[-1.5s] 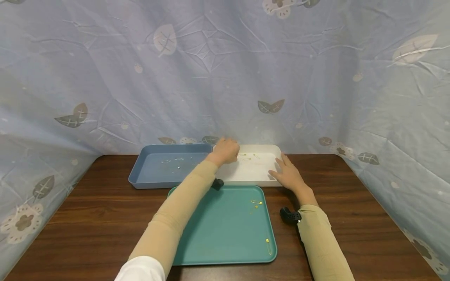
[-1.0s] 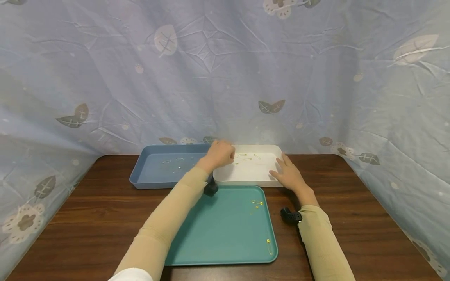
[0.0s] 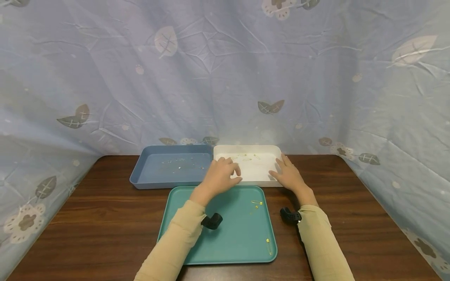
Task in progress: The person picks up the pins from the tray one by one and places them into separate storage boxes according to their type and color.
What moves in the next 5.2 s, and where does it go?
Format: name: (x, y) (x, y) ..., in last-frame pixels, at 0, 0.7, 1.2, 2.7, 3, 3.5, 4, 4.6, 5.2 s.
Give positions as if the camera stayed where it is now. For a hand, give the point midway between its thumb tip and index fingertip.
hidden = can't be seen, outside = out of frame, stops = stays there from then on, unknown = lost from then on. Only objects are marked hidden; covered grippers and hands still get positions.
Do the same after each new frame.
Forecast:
left hand: (239, 177) (252, 189) (254, 200) (249, 198) (248, 194) (247, 182) (243, 166) (244, 157) (245, 157)

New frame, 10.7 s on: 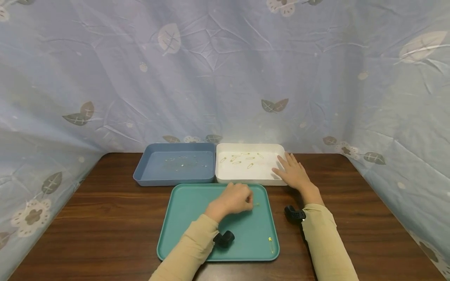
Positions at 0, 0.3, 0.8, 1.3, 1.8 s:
gold safety pin: (256, 205) (255, 198) (253, 185) hidden hidden
left hand: (248, 205) (247, 198) (248, 183) (248, 167) (252, 160)

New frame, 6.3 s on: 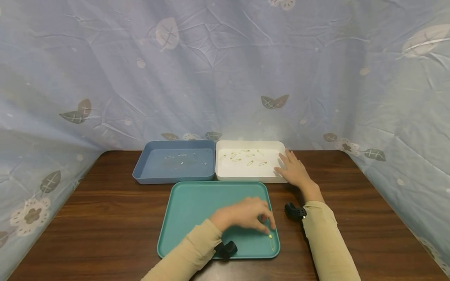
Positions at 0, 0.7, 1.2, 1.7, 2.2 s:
gold safety pin: (272, 242) (271, 244) (268, 236) (260, 223) (252, 203)
left hand: (270, 231) (268, 238) (262, 233) (255, 221) (246, 203)

